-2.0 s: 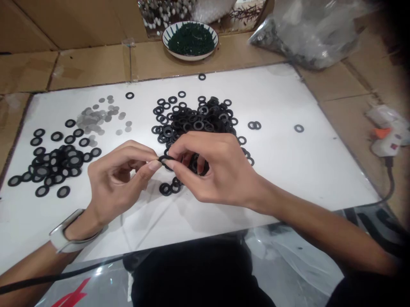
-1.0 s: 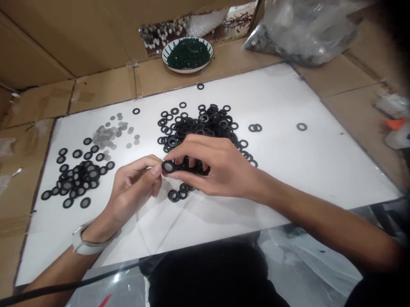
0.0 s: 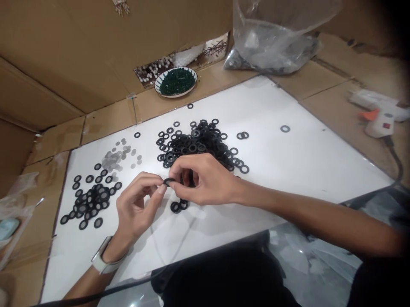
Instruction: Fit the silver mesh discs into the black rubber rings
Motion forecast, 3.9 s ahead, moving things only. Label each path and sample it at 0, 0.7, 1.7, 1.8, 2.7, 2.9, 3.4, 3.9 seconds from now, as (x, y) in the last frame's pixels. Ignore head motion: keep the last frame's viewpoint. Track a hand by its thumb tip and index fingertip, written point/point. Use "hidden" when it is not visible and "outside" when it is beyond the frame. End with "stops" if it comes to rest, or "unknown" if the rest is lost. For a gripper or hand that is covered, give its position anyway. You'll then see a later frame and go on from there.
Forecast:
black rubber ring with mesh center: (169, 182) (171, 182) (89, 203) hidden hidden hidden hidden hidden
left hand: (163, 186)/(165, 186) (165, 187)/(168, 187) (94, 199)/(94, 200) (89, 204)/(89, 207) (135, 166)/(131, 167) (135, 166)/(130, 166) (132, 168)/(128, 166) (134, 168)/(130, 168)
right hand: (172, 186)/(174, 185) (172, 188)/(177, 185) (180, 179)/(185, 179) (180, 181)/(184, 182) (180, 175)/(182, 180) stops

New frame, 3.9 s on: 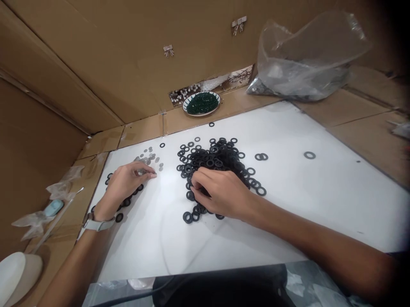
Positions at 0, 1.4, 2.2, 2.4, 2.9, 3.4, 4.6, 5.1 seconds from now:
left hand: (156, 173)/(152, 173) (158, 155)/(153, 155) (176, 189)/(189, 182) (177, 187)/(189, 179) (176, 185)/(190, 181) (177, 188)/(191, 184) (187, 176)/(188, 168) (188, 174)/(186, 175)
right hand: (196, 186)/(198, 190) (198, 186)/(199, 189) (191, 179)/(185, 176) (189, 176)/(187, 174) (185, 181)/(191, 177) (188, 182)/(193, 178) (189, 178)/(186, 167) (192, 171)/(195, 171)

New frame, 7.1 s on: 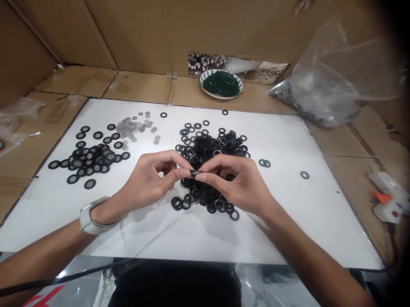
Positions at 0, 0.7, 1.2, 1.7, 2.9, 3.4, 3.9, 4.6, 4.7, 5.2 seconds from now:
silver mesh disc: (194, 173) (193, 173) (194, 172) (198, 166) (193, 173) (193, 164) (193, 168) (196, 172) stops
black rubber ring: (194, 173) (193, 172) (194, 172) (198, 165) (194, 172) (193, 164) (193, 167) (196, 170) stops
left hand: (191, 169)/(189, 173) (191, 168)/(189, 173) (188, 175)/(189, 173) (193, 167)/(189, 168) (187, 178)/(190, 174) (187, 167)/(185, 168) (187, 171)/(187, 169) stops
right hand: (194, 175)/(198, 176) (197, 175)/(198, 175) (200, 172)/(198, 172) (192, 169)/(199, 169) (201, 174)/(196, 173) (189, 175)/(195, 163) (189, 177)/(197, 171) (195, 176)/(201, 173) (196, 175)/(201, 173) (198, 175)/(202, 178)

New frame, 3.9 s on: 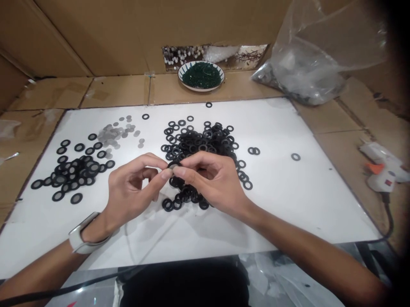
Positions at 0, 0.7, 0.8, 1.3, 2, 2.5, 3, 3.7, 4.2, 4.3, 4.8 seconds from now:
silver mesh disc: (174, 168) (175, 171) (175, 171) (174, 173) (179, 179) (176, 174) (179, 170) stops
black rubber ring: (174, 167) (175, 170) (175, 169) (174, 171) (179, 178) (176, 173) (180, 170) (176, 172) (178, 171) stops
left hand: (170, 172)/(169, 170) (170, 174)/(171, 173) (170, 175)/(170, 174) (168, 175)/(168, 176) (171, 183)/(174, 182) (169, 178)/(172, 177) (170, 175)/(174, 175) (172, 173)/(172, 173) (170, 176)/(174, 173) stops
right hand: (169, 178)/(178, 171) (174, 176)/(180, 172) (174, 175)/(180, 172) (175, 175)/(180, 177) (183, 181)/(184, 183) (177, 178)/(182, 180) (184, 174)/(186, 177) (182, 175)/(182, 175) (181, 176)/(180, 176) (182, 175)/(182, 177) (183, 174)/(184, 177)

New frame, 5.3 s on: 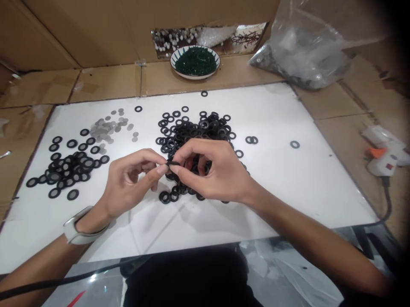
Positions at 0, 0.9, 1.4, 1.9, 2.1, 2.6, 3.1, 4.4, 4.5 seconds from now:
silver mesh disc: (173, 165) (174, 163) (172, 162) (172, 166) (172, 167) (172, 170) (167, 165) (163, 170) (162, 169)
black rubber ring: (173, 164) (174, 162) (172, 162) (172, 166) (172, 167) (172, 170) (167, 165) (163, 170) (162, 169)
left hand: (165, 168)/(167, 167) (169, 166)/(168, 168) (165, 165)/(165, 167) (170, 174)/(172, 155) (170, 175)/(173, 160) (170, 176)/(175, 161) (169, 174)/(170, 158) (161, 173)/(152, 160) (160, 172)/(151, 160)
right hand: (175, 168)/(176, 169) (173, 168)/(177, 165) (167, 174)/(177, 165) (166, 175)/(178, 168) (166, 174)/(175, 169) (167, 178)/(172, 172) (162, 174)/(173, 168) (163, 174)/(167, 164) (161, 179)/(166, 165)

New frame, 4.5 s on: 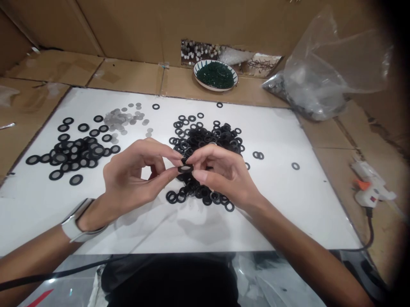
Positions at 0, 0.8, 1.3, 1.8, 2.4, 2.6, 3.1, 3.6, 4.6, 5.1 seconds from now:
silver mesh disc: (185, 168) (186, 171) (186, 170) (186, 171) (182, 171) (167, 199) (156, 222) (183, 168) (184, 173) (184, 173)
black rubber ring: (185, 168) (186, 171) (186, 170) (186, 171) (182, 171) (167, 199) (156, 222) (183, 168) (184, 172) (184, 172)
left hand: (180, 171)/(181, 158) (181, 173)/(181, 157) (184, 177)/(180, 151) (183, 179)/(178, 151) (178, 169)/(181, 146) (181, 166)/(182, 148) (171, 147)/(169, 137) (178, 155)/(179, 141) (186, 173)/(190, 149) (185, 173)/(189, 148)
right hand: (188, 177)/(189, 165) (183, 186)/(187, 168) (187, 185)/(183, 167) (188, 182)/(182, 167) (187, 176)/(186, 169) (188, 172)/(186, 170) (157, 228)/(160, 212) (185, 176)/(185, 168) (183, 182)/(180, 170) (183, 181)/(183, 168)

